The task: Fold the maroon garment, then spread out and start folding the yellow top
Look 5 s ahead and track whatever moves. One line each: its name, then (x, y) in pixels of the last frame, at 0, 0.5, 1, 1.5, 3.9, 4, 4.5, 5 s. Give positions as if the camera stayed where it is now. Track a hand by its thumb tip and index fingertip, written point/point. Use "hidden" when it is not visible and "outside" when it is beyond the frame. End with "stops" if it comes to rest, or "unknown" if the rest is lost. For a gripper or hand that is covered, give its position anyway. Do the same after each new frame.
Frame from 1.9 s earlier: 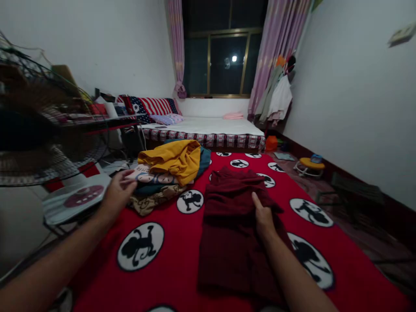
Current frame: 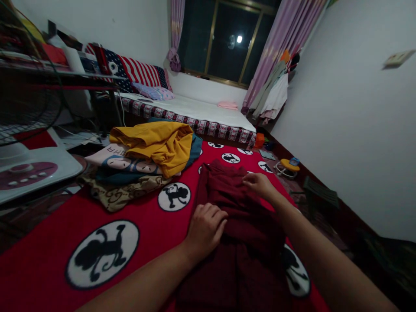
maroon zip-neck top: (235, 232) (233, 232) (232, 233) (227, 229) (236, 235) (234, 235) (231, 228) (234, 231)
left hand: (225, 221)/(228, 219) (214, 215)/(224, 213) (213, 213)/(220, 208) (211, 206)/(216, 201) (236, 186)/(243, 179) (236, 183)/(241, 177) (229, 167)/(231, 160) (225, 224)/(226, 222)
right hand: (244, 182)/(242, 183) (239, 166)/(238, 166) (223, 180)/(231, 185) (223, 167)/(226, 171) (310, 195)/(309, 191) (308, 195)/(307, 191) (301, 188)/(299, 182) (302, 189)/(306, 182)

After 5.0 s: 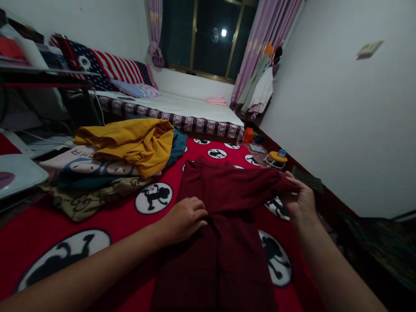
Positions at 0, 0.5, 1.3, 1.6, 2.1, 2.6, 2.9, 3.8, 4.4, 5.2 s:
maroon zip-neck top: (217, 227) (218, 229) (211, 222) (212, 220) (212, 220) (211, 220) (208, 219) (208, 219) (213, 226) (216, 232)
left hand: (207, 221)/(209, 219) (216, 214)/(224, 207) (207, 189)/(204, 177) (207, 191)/(206, 177) (210, 192)/(211, 179) (212, 192)/(215, 186) (191, 155)/(195, 155) (204, 163)/(208, 158) (179, 220)/(193, 207) (161, 257)/(168, 266)
right hand: (283, 179)/(287, 171) (236, 177)/(231, 174) (216, 182)/(214, 173) (231, 175)/(235, 172) (229, 180)/(230, 171) (219, 180)/(219, 169) (212, 187)/(213, 174) (213, 186)/(213, 174) (235, 208)/(232, 195) (263, 264)/(252, 264)

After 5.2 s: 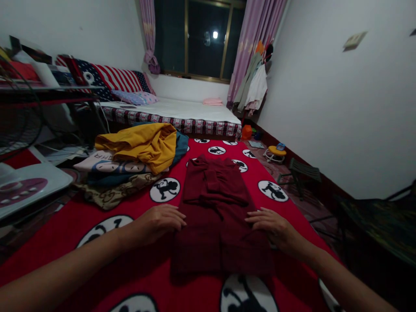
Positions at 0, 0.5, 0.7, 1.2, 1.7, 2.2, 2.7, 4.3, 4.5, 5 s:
maroon zip-neck top: (218, 211) (215, 177) (214, 179) (216, 174) (215, 179) (215, 181) (211, 180) (203, 149) (187, 140) (218, 183)
left hand: (176, 229)/(182, 236) (191, 163)/(187, 166) (193, 177)/(187, 170) (222, 187)/(221, 174) (207, 178)/(204, 168) (215, 172)/(214, 164) (199, 171)/(191, 164) (206, 146)/(209, 141) (232, 141)/(235, 137) (233, 213)/(234, 206)
right hand: (258, 231)/(250, 234) (242, 171)/(241, 174) (239, 181)/(240, 174) (220, 182)/(214, 172) (226, 176)/(231, 168) (216, 171)/(215, 165) (222, 175)/(226, 168) (218, 126)/(215, 130) unknown

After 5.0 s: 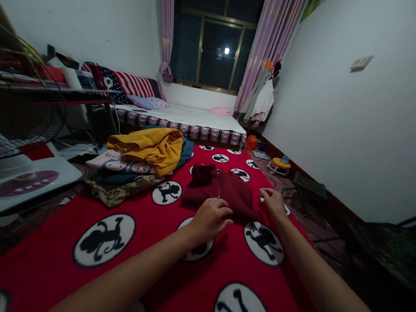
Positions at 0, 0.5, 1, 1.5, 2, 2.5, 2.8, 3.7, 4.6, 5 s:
maroon zip-neck top: (220, 191) (217, 188) (218, 187) (217, 194) (216, 189) (219, 188) (221, 204) (218, 203) (221, 202) (225, 190)
left hand: (232, 222)/(234, 215) (200, 177)/(197, 166) (206, 163)/(207, 156) (216, 178)/(215, 171) (197, 196)/(200, 186) (198, 199)/(210, 197) (213, 225)/(211, 224) (196, 199)/(192, 191) (194, 200)/(198, 193) (225, 221)/(230, 218)
right hand: (259, 190)/(257, 191) (236, 182)/(239, 176) (244, 175)/(243, 169) (224, 180)/(224, 175) (230, 196)/(231, 185) (247, 212)/(234, 199) (254, 226)/(241, 216) (242, 203)/(247, 195) (250, 209)/(249, 195) (220, 194)/(226, 200)

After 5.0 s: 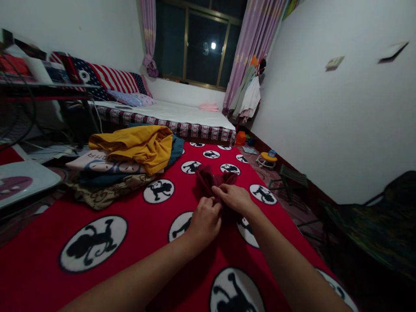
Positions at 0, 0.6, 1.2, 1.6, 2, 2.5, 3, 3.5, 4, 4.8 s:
maroon zip-neck top: (217, 185) (215, 182) (243, 146) (223, 151) (225, 153) stops
yellow top: (138, 146) (138, 146) (138, 146) (138, 146) (138, 146) (138, 146) (138, 146) (138, 146) (138, 146) (148, 148)
left hand: (218, 213)/(223, 210) (211, 207)/(218, 207) (195, 200)/(201, 202) (195, 202)/(201, 203) (194, 202)/(200, 203) (195, 201)/(201, 202) (195, 199)/(201, 201) (195, 203)/(200, 202) (195, 204)/(200, 204) (159, 155)/(157, 138)
right hand: (213, 188)/(219, 194) (217, 192)/(217, 193) (244, 144)/(245, 146) (227, 154)/(232, 152) (233, 162)/(231, 153) (225, 150)/(227, 145) (212, 175)/(219, 169) (209, 194)/(210, 187) (212, 194)/(211, 188) (210, 194)/(208, 190)

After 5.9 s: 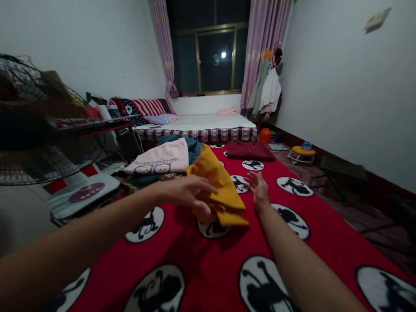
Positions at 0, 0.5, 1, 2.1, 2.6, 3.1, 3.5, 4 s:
yellow top: (216, 186) (229, 192) (228, 193) (241, 184) (231, 189) (243, 188) (239, 189) (244, 190)
left hand: (210, 204)/(216, 187) (222, 210)/(228, 188) (229, 207)/(235, 199) (198, 187)/(201, 178) (220, 191)/(214, 175) (174, 151)/(171, 143) (220, 194)/(226, 187) (202, 187)/(208, 187)
right hand: (258, 171)/(249, 173) (245, 175)/(238, 175) (242, 181)/(241, 183) (251, 174)/(252, 179) unknown

